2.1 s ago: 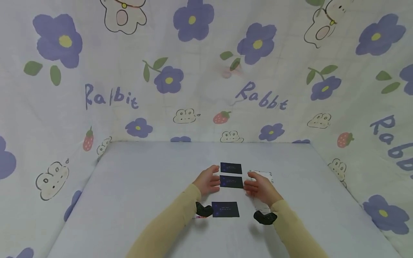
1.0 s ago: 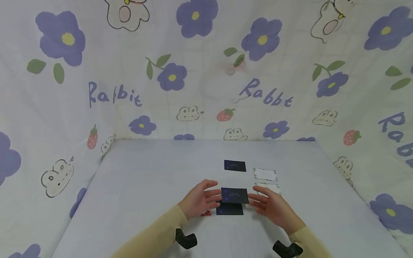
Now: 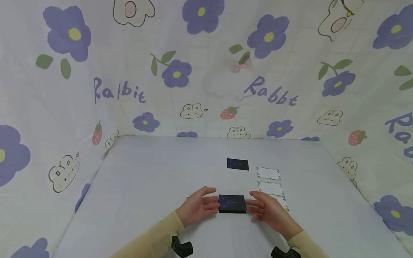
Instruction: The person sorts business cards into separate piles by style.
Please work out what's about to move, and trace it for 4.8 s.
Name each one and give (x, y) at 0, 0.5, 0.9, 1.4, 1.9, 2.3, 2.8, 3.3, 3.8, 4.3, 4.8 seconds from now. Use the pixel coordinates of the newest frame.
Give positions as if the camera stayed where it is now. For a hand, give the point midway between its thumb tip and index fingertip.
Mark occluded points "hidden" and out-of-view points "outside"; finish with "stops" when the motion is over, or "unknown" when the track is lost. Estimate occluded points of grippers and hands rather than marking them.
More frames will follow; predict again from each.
left hand: (216, 184) (217, 187) (218, 187) (215, 184) (191, 174) (176, 173) unknown
right hand: (250, 187) (249, 189) (249, 191) (252, 191) (274, 189) (281, 190) (280, 190) (280, 190) (273, 178) (259, 157) (255, 155)

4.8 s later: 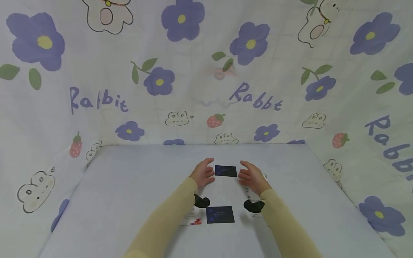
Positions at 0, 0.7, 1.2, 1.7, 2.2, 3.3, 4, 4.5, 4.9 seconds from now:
dark navy business card: (226, 171) (227, 171) (227, 181) (223, 200) (221, 209) (219, 214) stops
left hand: (215, 157) (216, 157) (213, 166) (206, 182) (203, 189) (204, 193) unknown
right hand: (243, 160) (243, 160) (246, 167) (243, 183) (241, 189) (240, 193) stops

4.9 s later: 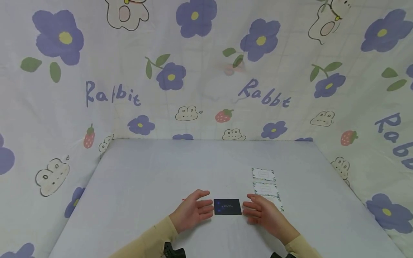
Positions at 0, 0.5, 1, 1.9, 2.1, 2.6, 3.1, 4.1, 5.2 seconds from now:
left hand: (211, 187) (194, 180) (179, 177) (190, 173) (205, 173) (247, 183) (258, 185) stops
right hand: (248, 190) (273, 189) (291, 191) (296, 188) (296, 187) (292, 188) stops

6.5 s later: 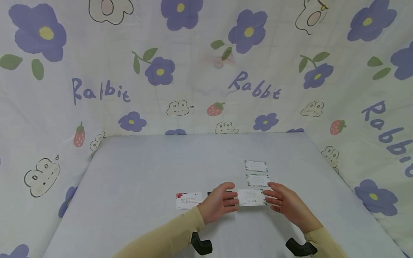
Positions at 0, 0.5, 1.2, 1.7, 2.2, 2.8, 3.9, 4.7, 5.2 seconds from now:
left hand: (235, 180) (239, 177) (239, 178) (238, 179) (208, 166) (184, 161) (186, 163) (225, 164) (244, 164)
right hand: (266, 179) (265, 178) (263, 180) (264, 181) (285, 179) (289, 180) (286, 180) (277, 169) (274, 167)

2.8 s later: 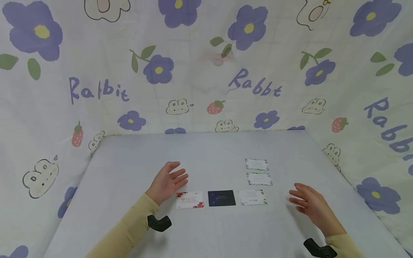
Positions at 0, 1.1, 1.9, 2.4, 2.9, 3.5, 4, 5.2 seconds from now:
white card with green floral border: (259, 179) (259, 179) (259, 179) (259, 179) (260, 178) (262, 182) (259, 191) (254, 197)
left hand: (184, 160) (186, 162) (225, 163) (244, 163) (248, 163) (246, 166) (241, 176) (237, 182)
right hand: (290, 179) (287, 179) (277, 168) (274, 166) (272, 167) (276, 169) (275, 176) (269, 183)

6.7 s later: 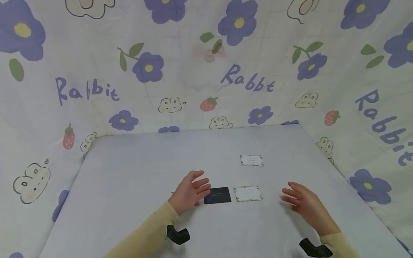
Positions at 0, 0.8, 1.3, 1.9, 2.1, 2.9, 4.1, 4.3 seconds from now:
white card with green floral border: (252, 160) (252, 160) (252, 160) (252, 160) (252, 160) (252, 160) (251, 170) (251, 175)
left hand: (205, 169) (188, 162) (189, 161) (201, 156) (216, 152) (238, 148) (236, 155) (234, 159)
right hand: (285, 178) (289, 177) (290, 176) (284, 167) (277, 157) (266, 150) (268, 156) (269, 160)

